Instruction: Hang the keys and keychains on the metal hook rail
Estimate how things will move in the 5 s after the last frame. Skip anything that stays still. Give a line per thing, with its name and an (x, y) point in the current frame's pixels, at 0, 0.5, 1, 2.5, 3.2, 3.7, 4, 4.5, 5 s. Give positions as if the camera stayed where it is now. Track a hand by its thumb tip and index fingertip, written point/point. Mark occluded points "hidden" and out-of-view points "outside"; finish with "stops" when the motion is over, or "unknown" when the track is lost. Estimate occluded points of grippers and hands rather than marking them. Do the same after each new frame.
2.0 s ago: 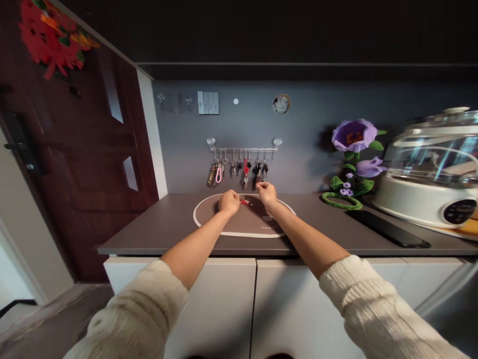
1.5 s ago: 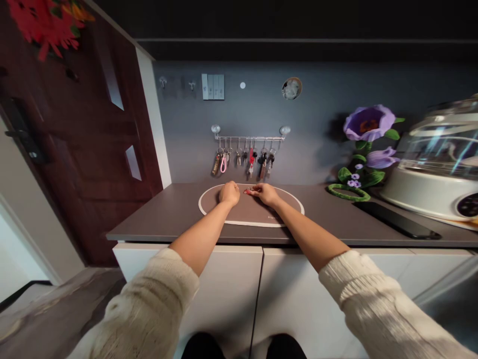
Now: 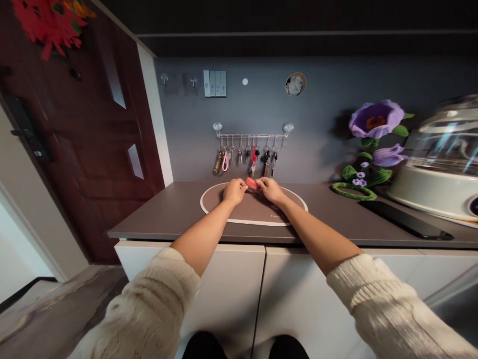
keychain with small red tag: (251, 184) (253, 183) (252, 183) (256, 181) (284, 167) (288, 153) (287, 153) (284, 156) (284, 156)
right hand: (256, 181)/(255, 186) (259, 178)/(258, 185) (257, 181)/(256, 187) (256, 177)/(258, 180) (282, 161)/(283, 166) (292, 145)/(289, 149) (291, 144)/(287, 147) (287, 148)/(285, 150) (287, 153)/(283, 153)

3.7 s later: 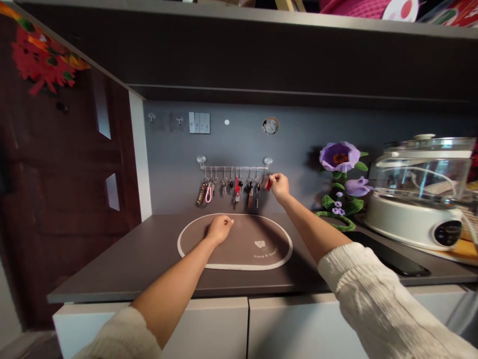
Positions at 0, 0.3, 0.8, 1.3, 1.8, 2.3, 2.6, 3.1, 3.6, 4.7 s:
keychain with small red tag: (268, 184) (268, 183) (264, 186) (265, 186) (262, 187) (262, 187) (262, 187) (262, 187) (262, 184) (261, 173)
keys with brown and gold fob: (202, 194) (202, 194) (202, 194) (202, 194) (202, 194) (202, 194) (202, 194) (202, 194) (206, 188) (223, 180)
keys with pink loop strap: (209, 192) (209, 192) (209, 192) (209, 192) (209, 192) (209, 192) (209, 192) (209, 192) (211, 187) (217, 185)
black and silver key bunch: (258, 189) (258, 189) (258, 189) (258, 189) (258, 189) (258, 189) (258, 189) (258, 189) (258, 186) (257, 176)
left hand: (233, 221)/(232, 226) (233, 220)/(232, 227) (233, 220)/(232, 227) (232, 220)/(232, 226) (233, 217)/(228, 204) (221, 239)/(206, 197) (219, 252)/(201, 208) (210, 213)/(197, 195) (221, 188)/(210, 186) (227, 175)/(221, 173)
right hand: (271, 176)/(269, 179) (270, 175)/(268, 177) (267, 179)/(265, 180) (268, 183)/(265, 183) (261, 198)/(259, 195) (249, 233)/(264, 198) (250, 245)/(265, 206) (255, 206)/(265, 192) (246, 187)/(263, 179) (248, 177)/(256, 172)

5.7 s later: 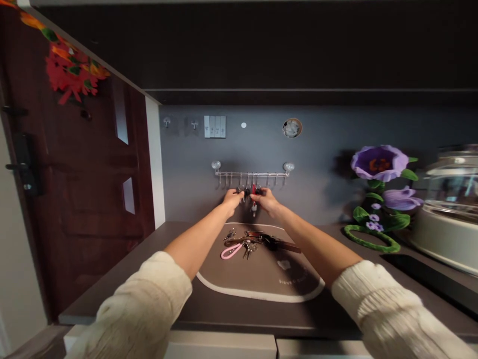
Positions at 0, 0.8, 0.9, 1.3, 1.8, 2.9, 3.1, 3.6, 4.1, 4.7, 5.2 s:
keys with brown and gold fob: (232, 241) (232, 241) (232, 241) hidden hidden hidden hidden hidden hidden (230, 230) (231, 220)
key with black head: (246, 192) (247, 204) (244, 215) hidden hidden hidden hidden hidden hidden hidden hidden
keys with red strap: (255, 196) (256, 204) (255, 217) (249, 239) (249, 239) (249, 239) (249, 239) (249, 239) (249, 239) hidden hidden
left hand: (247, 193)/(242, 192) (252, 199)/(251, 199) (253, 209)/(249, 212) (251, 226)/(252, 215) (218, 213)/(214, 245) (229, 215)/(228, 221) (232, 224)/(232, 228) (237, 238)/(238, 240) (233, 233)/(234, 240) (229, 221)/(232, 225) (224, 214)/(229, 218)
right hand: (251, 195)/(259, 188) (249, 202)/(251, 199) (252, 213)/(252, 210) (265, 241)/(258, 235) (289, 213)/(293, 245) (247, 212)/(247, 216) (249, 217)/(247, 219) (247, 228)/(245, 230) (248, 225)/(246, 228) (248, 225)/(245, 227) (242, 231)/(242, 233)

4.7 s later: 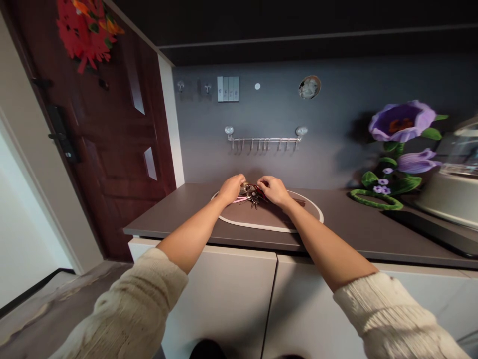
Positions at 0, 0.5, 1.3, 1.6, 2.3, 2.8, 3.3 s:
keys with brown and gold fob: (243, 187) (245, 178) (243, 173) (246, 169) (254, 180) (248, 186) (249, 187)
left hand: (242, 181)/(245, 185) (238, 173)/(242, 177) (234, 168)/(238, 171) (234, 167)/(238, 170) (247, 176)/(247, 181) stops

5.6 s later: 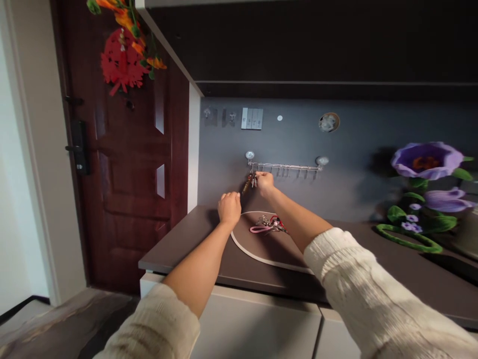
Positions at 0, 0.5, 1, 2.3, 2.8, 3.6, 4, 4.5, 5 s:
left hand: (238, 194)/(238, 200) (237, 195)/(238, 200) (239, 196)/(239, 200) (263, 222)/(263, 223) (267, 224)/(266, 224) (269, 216)/(269, 219) (265, 208)/(265, 212) stops
right hand: (255, 171)/(254, 175) (254, 175)/(253, 177) (254, 178)/(254, 180) (275, 231)/(274, 230) (277, 221)/(275, 224) (275, 213)/(273, 215) (273, 213)/(273, 216) (276, 210)/(275, 212) (277, 209)/(276, 212)

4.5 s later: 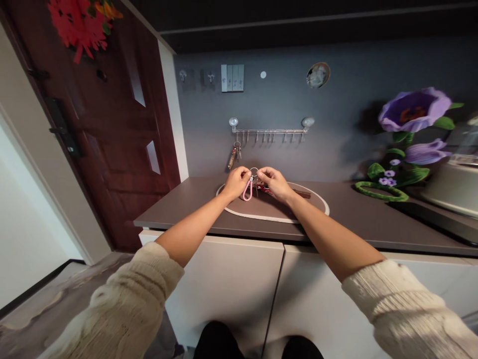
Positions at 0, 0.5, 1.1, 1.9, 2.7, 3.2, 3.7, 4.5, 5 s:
keys with pink loop strap: (248, 189) (247, 189) (248, 187) (246, 161) (236, 150) (237, 155) stops
left hand: (250, 173)/(250, 176) (250, 171)/(251, 177) (250, 170)/(251, 175) (232, 170)/(233, 176) (233, 171)/(234, 176) (233, 171)/(234, 176) (233, 172)/(234, 176) (236, 168)/(238, 173) (250, 182)/(250, 184)
right hand: (257, 172)/(258, 175) (257, 171)/(258, 175) (255, 172)/(257, 174) (253, 148)/(255, 150) (245, 145)/(243, 145) (246, 149)/(245, 149) (247, 148)/(247, 150) (263, 146)/(263, 148) (268, 178)/(266, 179)

